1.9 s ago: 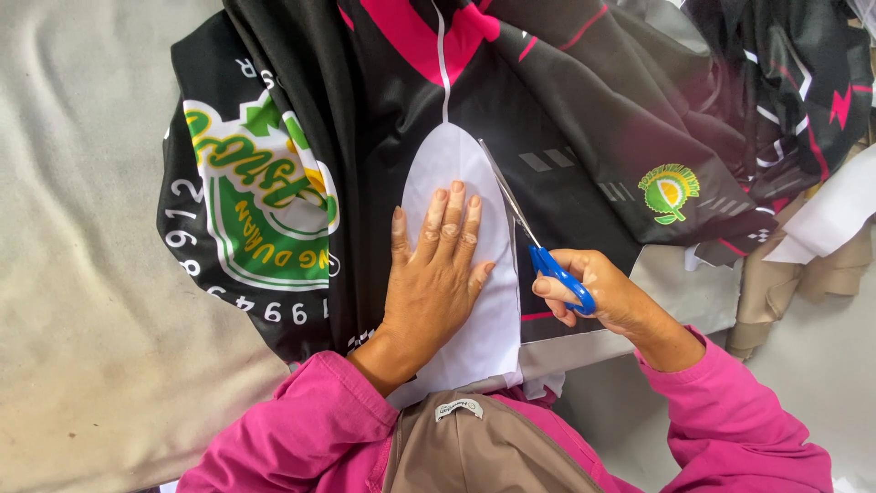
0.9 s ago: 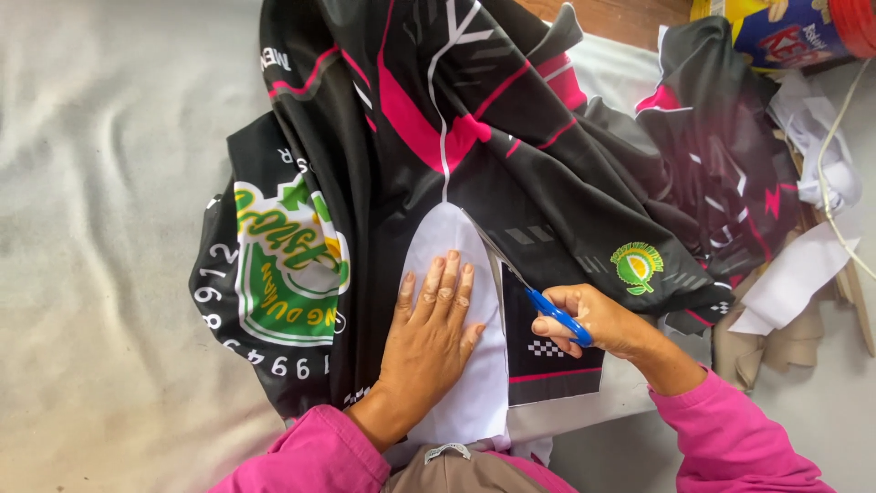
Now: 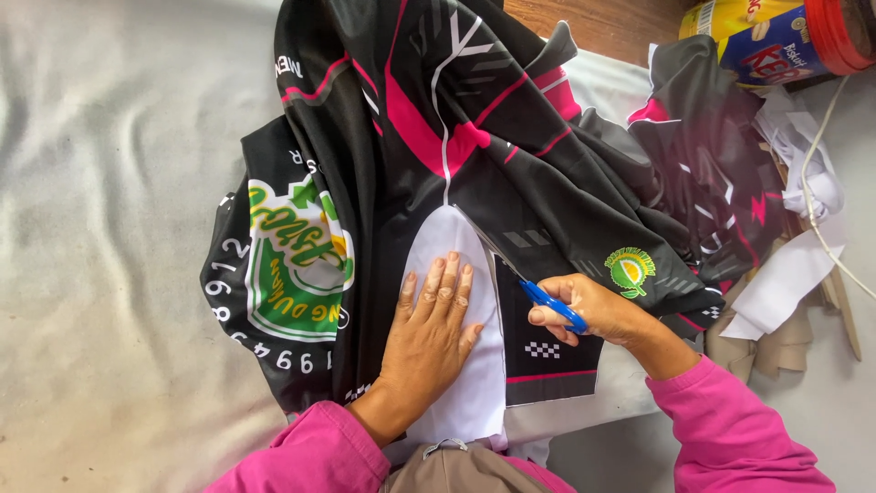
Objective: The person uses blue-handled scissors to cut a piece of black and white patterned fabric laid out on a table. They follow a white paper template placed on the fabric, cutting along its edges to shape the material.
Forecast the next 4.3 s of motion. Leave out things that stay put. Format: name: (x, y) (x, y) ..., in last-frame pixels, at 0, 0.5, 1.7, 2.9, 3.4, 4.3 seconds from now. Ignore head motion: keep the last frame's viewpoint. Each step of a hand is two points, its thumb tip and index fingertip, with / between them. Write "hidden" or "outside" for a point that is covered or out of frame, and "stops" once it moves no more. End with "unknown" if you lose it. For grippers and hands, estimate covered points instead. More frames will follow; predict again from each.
blue-handled scissors: (524, 283) (534, 268) (553, 210) (702, 233) (519, 412) (659, 381)
black printed jersey fabric: (445, 194) (445, 194) (445, 194) (528, 222) (521, 264) (558, 263)
white curved fabric piece: (471, 322) (471, 322) (471, 322) (523, 364) (549, 378) (620, 411)
left hand: (483, 324)/(471, 266) (482, 324)/(470, 266) (481, 323)/(469, 265) (600, 291)/(560, 232) (394, 339)/(402, 336) (518, 184)/(522, 147)
right hand: (527, 318)/(545, 321) (540, 303)/(568, 302) (574, 245)/(613, 226) (702, 232)/(712, 238) (530, 423)/(545, 428) (648, 392)/(657, 410)

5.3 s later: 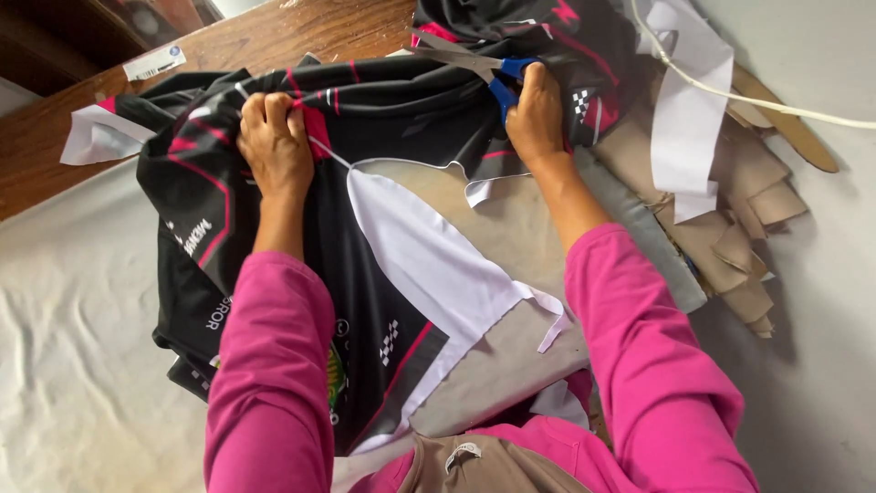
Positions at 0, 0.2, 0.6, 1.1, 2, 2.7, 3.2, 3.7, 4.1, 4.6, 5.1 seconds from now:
blue-handled scissors: (493, 70) (508, 106) (537, 294) (583, 250) (570, 420) (543, 459) (535, 429) (526, 431) (524, 425) (528, 424) (520, 416)
black printed jersey fabric: (349, 171) (340, 162) (320, 213) (326, 229) (322, 249) stops
white curved fabric piece: (438, 260) (438, 260) (438, 260) (451, 268) (457, 263) stops
left hand: (296, 110)/(287, 107) (291, 98)/(285, 89) (348, 296)/(340, 293) (372, 428)/(364, 418) (453, 345)/(422, 301) (446, 412)/(413, 362) stops
right hand: (522, 98)/(524, 80) (518, 142)/(539, 119) (566, 308)/(571, 309) (607, 272)/(609, 277) (542, 465)/(540, 445) outside (536, 460)/(555, 469) (524, 462)/(544, 470) (521, 457)/(545, 464) (526, 457)/(552, 464) (517, 445)/(543, 451)

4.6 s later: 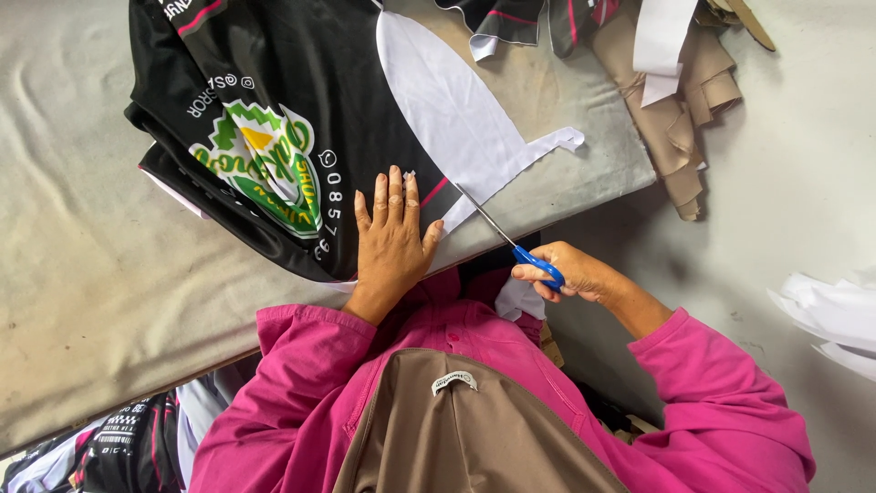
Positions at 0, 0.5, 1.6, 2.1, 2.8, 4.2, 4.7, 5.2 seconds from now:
blue-handled scissors: (515, 246) (508, 241) (496, 232) (487, 218) (478, 214) (457, 190) (452, 189) (437, 174)
right hand: (512, 273)/(532, 281) (503, 264)/(524, 273) (491, 255)/(510, 264) (482, 240)/(503, 253) (473, 237)/(490, 249) (453, 210)/(472, 225) (448, 212)/(467, 225) (433, 193)/(450, 213)

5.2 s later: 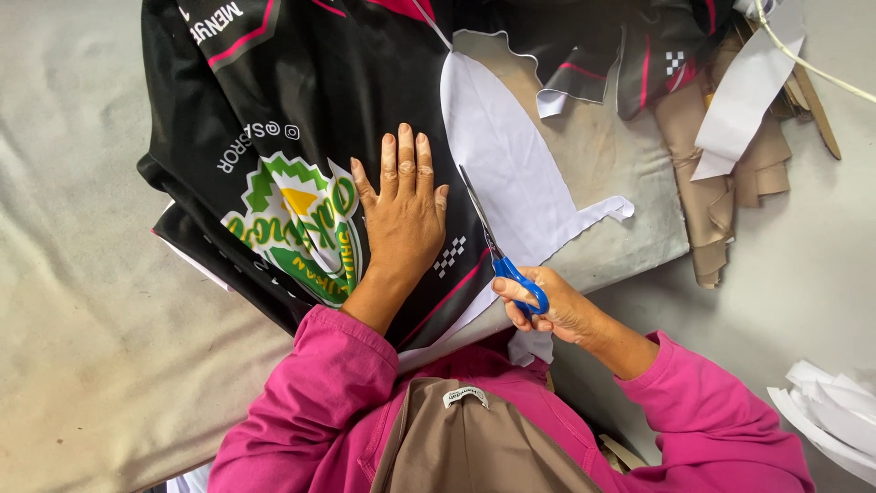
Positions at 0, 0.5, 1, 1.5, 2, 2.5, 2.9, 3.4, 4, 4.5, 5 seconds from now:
blue-handled scissors: (495, 255) (490, 244) (486, 241) (480, 232) (477, 224) (473, 219) (467, 214) (465, 206) (458, 200) (458, 201) (500, 269)
black printed jersey fabric: (363, 112) (363, 112) (363, 112) (363, 112) (363, 112) (363, 112) (363, 112) (363, 112) (363, 112) (363, 112) (374, 78)
right hand: (492, 278)/(505, 299) (484, 264)/(494, 286) (480, 262)/(491, 285) (474, 249)/(483, 274) (470, 242)/(480, 267) (466, 233)/(472, 259) (456, 230)/(466, 257) (456, 220)/(461, 248) (451, 214)/(456, 244) (449, 215)/(457, 244) (479, 314)/(494, 302)

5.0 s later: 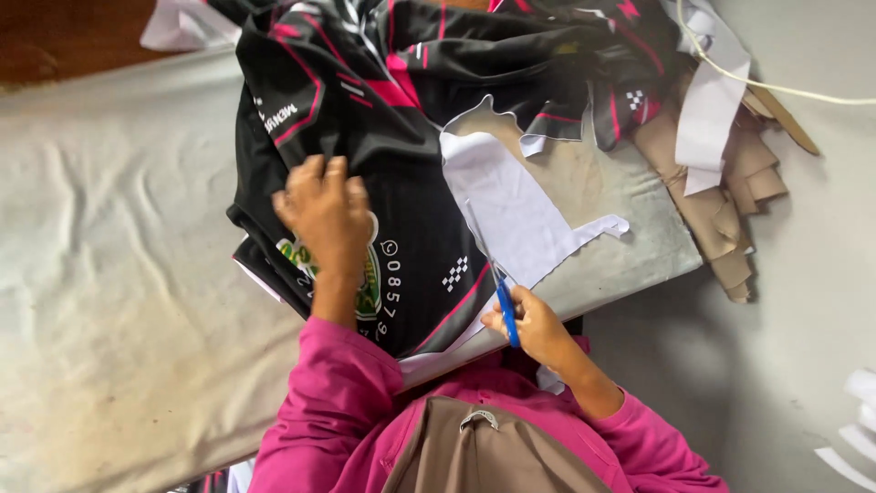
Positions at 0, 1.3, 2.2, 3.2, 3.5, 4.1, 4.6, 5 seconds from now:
blue-handled scissors: (498, 279) (623, 208) (531, 282) (519, 282) (516, 281) (507, 269) (499, 264) (493, 260)
black printed jersey fabric: (390, 144) (413, 181) (387, 182) stops
left hand: (355, 185)/(339, 160) (496, 369)/(500, 341) (472, 200)/(465, 166) (467, 202)/(462, 167) stops
right hand: (482, 319)/(498, 310) (637, 233)/(647, 228) (522, 303)/(535, 320) (509, 300)/(522, 317) (506, 299)/(516, 318) (498, 285)/(506, 305) (490, 276)/(496, 300) (486, 271)/(488, 296)

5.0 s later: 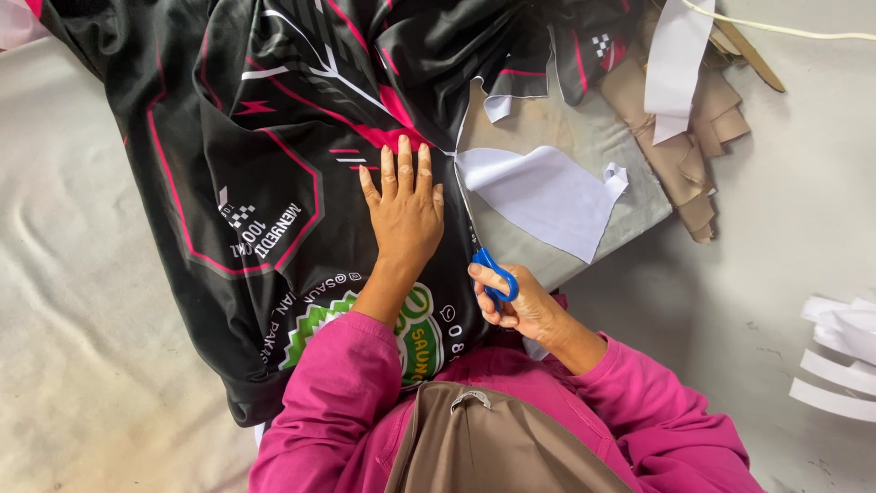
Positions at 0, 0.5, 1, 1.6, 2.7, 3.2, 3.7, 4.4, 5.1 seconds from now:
blue-handled scissors: (478, 249) (468, 244) (462, 239) (461, 237) (609, 228) (407, 48) (751, 41) (518, 275) (460, 353)
black printed jersey fabric: (341, 171) (341, 171) (341, 171) (341, 171) (350, 187) (338, 185) (443, 85) (449, 96) (412, 129)
left hand: (437, 186)/(424, 147) (437, 187)/(425, 145) (437, 187)/(424, 146) (438, 187)/(425, 146) (236, 218)/(183, 187) (147, 244)/(149, 240) unknown
right hand: (472, 263)/(477, 288) (458, 256)/(459, 283) (451, 252)/(449, 280) (451, 254)/(450, 280) (590, 248)/(600, 238) (451, 76)/(456, 37) (736, 56)/(754, 63) (542, 267)/(548, 273) (480, 351)/(480, 348)

